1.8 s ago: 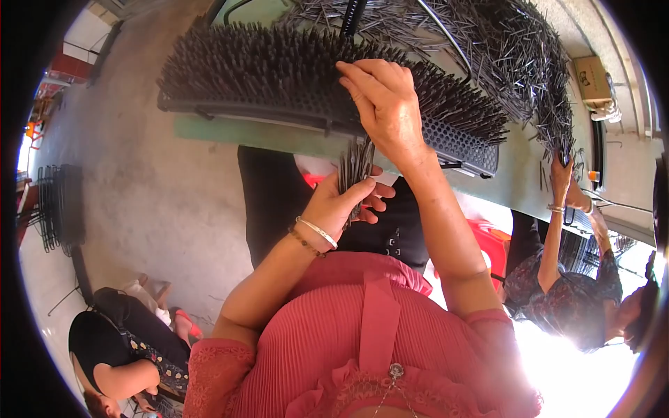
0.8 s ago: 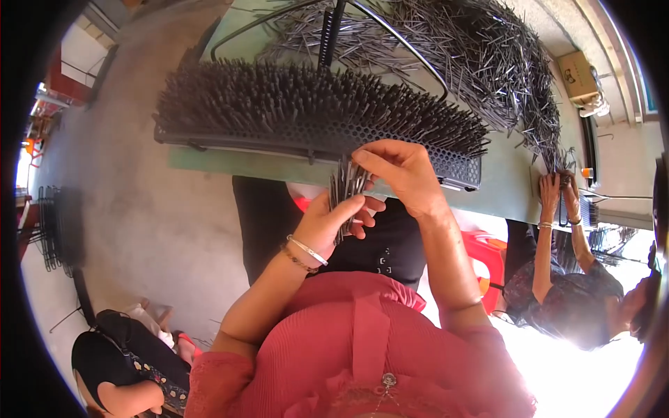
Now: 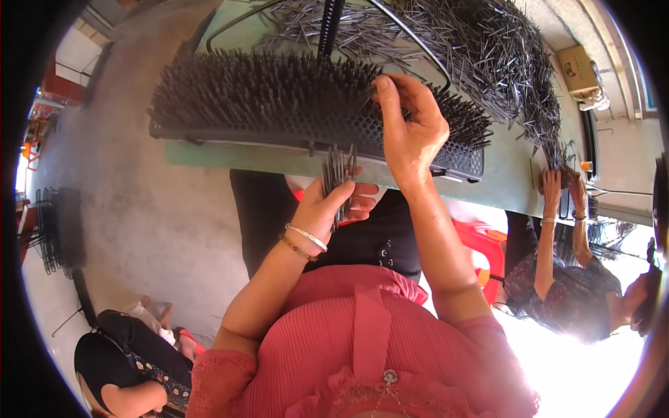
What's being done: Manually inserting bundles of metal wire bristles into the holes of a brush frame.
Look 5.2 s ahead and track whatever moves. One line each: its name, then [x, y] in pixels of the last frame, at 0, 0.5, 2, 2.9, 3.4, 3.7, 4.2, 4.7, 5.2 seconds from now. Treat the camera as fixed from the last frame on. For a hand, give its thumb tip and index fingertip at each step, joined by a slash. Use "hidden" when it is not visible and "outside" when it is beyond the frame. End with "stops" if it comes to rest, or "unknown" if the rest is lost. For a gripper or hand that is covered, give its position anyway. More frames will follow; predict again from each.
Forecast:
bundle of dark wire bristles: [338, 180] [339, 182] [342, 182] [341, 182] [343, 186] [343, 187] [346, 188] [356, 191] [351, 186]
left hand: [349, 181]/[358, 173] [353, 186]/[361, 178] [357, 183]/[369, 179] [359, 177]/[367, 177] [359, 186]/[368, 178] [358, 188]/[369, 180] [362, 186]/[374, 181] [372, 185]/[387, 186] [364, 176]/[376, 176]
right hand: [383, 83]/[389, 78] [359, 100]/[367, 85] [364, 155]/[368, 146] [379, 99]/[385, 89] [373, 105]/[378, 86] [373, 108]/[377, 88] [366, 112]/[365, 97] [383, 159]/[381, 156] [395, 102]/[401, 90]

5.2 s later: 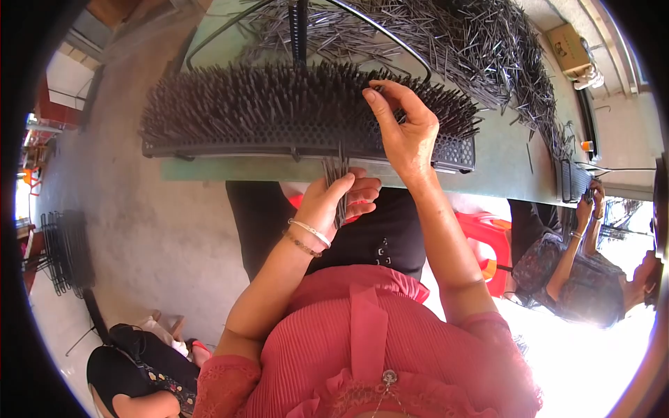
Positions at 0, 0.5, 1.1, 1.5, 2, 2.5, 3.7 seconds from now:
bundle of dark wire bristles: [338, 186] [335, 188] [330, 190] [334, 188] [331, 192] [335, 188] [351, 196]
left hand: [349, 175]/[362, 173] [346, 176]/[358, 176] [342, 182]/[355, 179] [343, 180]/[358, 180] [336, 180]/[354, 178] [342, 179]/[360, 176] [360, 178]/[373, 177]
right hand: [371, 97]/[376, 84] [359, 102]/[365, 86] [356, 113]/[358, 103] unknown

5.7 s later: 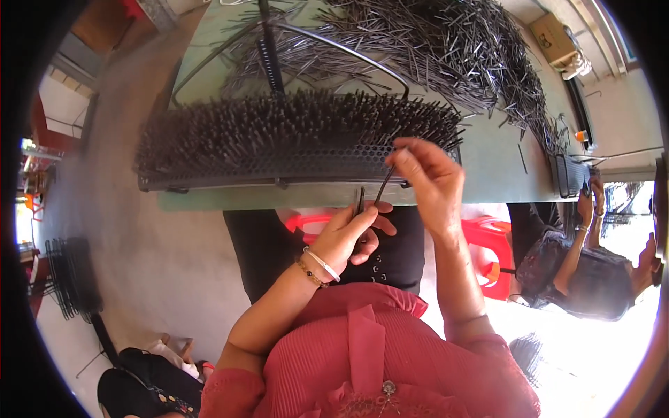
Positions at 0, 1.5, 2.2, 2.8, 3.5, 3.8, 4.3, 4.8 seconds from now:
bundle of dark wire bristles: [361, 207] [341, 202] [354, 211] [378, 196] [357, 203] [356, 201] [361, 204] [363, 204]
left hand: [371, 205]/[387, 209] [349, 196]/[369, 196] [358, 211]/[380, 215] [384, 206]/[396, 208] [363, 197]/[379, 195] [353, 197]/[371, 195] [359, 204]/[368, 200] [363, 206]/[366, 203]
right hand: [400, 156]/[396, 142] [379, 132]/[372, 120] [363, 193]/[357, 190] [393, 185]/[384, 181] [400, 132]/[403, 118] [400, 132]/[402, 117] [398, 132]/[404, 114] [387, 143]/[384, 126]

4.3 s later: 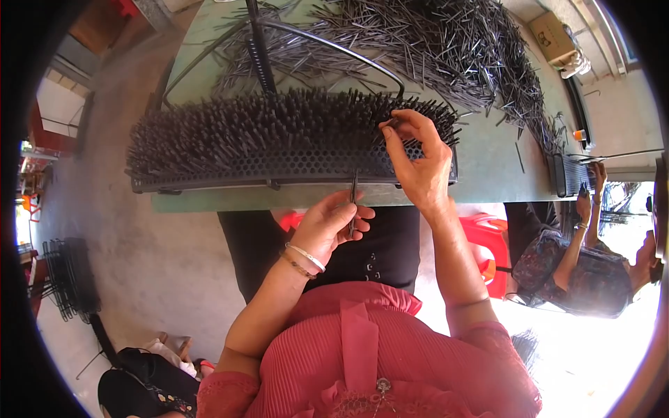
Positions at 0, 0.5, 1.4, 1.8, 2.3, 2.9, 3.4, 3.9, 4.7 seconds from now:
bundle of dark wire bristles: [353, 204] [355, 204] [388, 188] hidden hidden hidden hidden hidden hidden
left hand: [351, 205]/[361, 200] [355, 207]/[359, 203] [374, 200]/[372, 183] [345, 215]/[345, 202] [347, 219]/[348, 207] [306, 199]/[306, 188] [328, 174]/[341, 151] [332, 170]/[342, 151] [367, 133]/[382, 110]
right hand: [390, 131]/[397, 113] [379, 142]/[376, 126] [395, 172]/[395, 161] [394, 131]/[399, 121] [385, 141]/[387, 123] [397, 139]/[400, 119] [392, 145]/[389, 119] [403, 142]/[408, 133] [475, 154]/[481, 144]

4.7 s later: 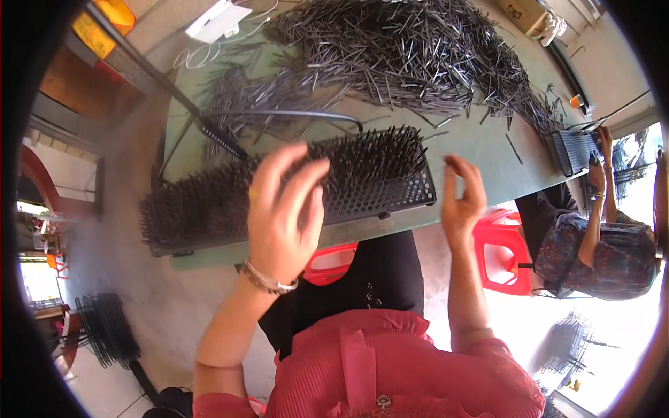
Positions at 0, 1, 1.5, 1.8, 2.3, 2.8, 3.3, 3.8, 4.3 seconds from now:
thick bundle of dark wire bristles: hidden hidden hidden hidden hidden hidden [310, 53] [316, 21] [400, 28]
left hand: [314, 190]/[320, 166] [379, 97]/[374, 74] [332, 51]/[301, 44] [344, 67]/[304, 52] [340, 76]/[304, 52] [334, 67]/[299, 59] [312, 70]/[291, 69] [335, 27]/[325, 30] [419, 25]/[415, 31]
right hand: [449, 169]/[451, 157] [460, 177]/[461, 171] [459, 179]/[459, 173] [458, 181]/[460, 174] [458, 180]/[459, 174] [459, 182]/[460, 174] [458, 181]/[460, 174] [458, 181]/[460, 174] [467, 105]/[448, 101]

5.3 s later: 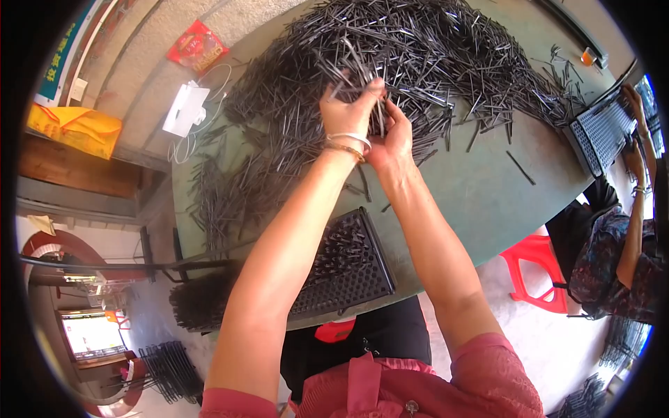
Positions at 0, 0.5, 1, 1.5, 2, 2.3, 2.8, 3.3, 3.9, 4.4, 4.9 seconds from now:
thick bundle of dark wire bristles: [361, 92] [366, 103] [367, 95] [416, 111] [422, 107] [410, 108] [411, 122] [323, 193] [346, 333] [342, 336] [329, 333]
left hand: [378, 82]/[364, 76] [386, 101]/[377, 95] [362, 72]/[364, 72] [439, 104]/[425, 100] [433, 107]/[427, 96] [422, 103]/[414, 92] [415, 103]/[411, 105] [344, 184]/[356, 188] [364, 348]/[370, 337] [354, 339]/[363, 330] [340, 339]/[348, 325]
right hand: [387, 102]/[372, 95] [386, 104]/[369, 96] [417, 109]/[387, 112] [444, 111]/[425, 104] [447, 109]/[429, 102] [442, 109]/[423, 99] [427, 108]/[415, 104] [375, 111]/[368, 111] [340, 282]/[339, 280] [366, 263]/[369, 246] [314, 274]/[313, 259]

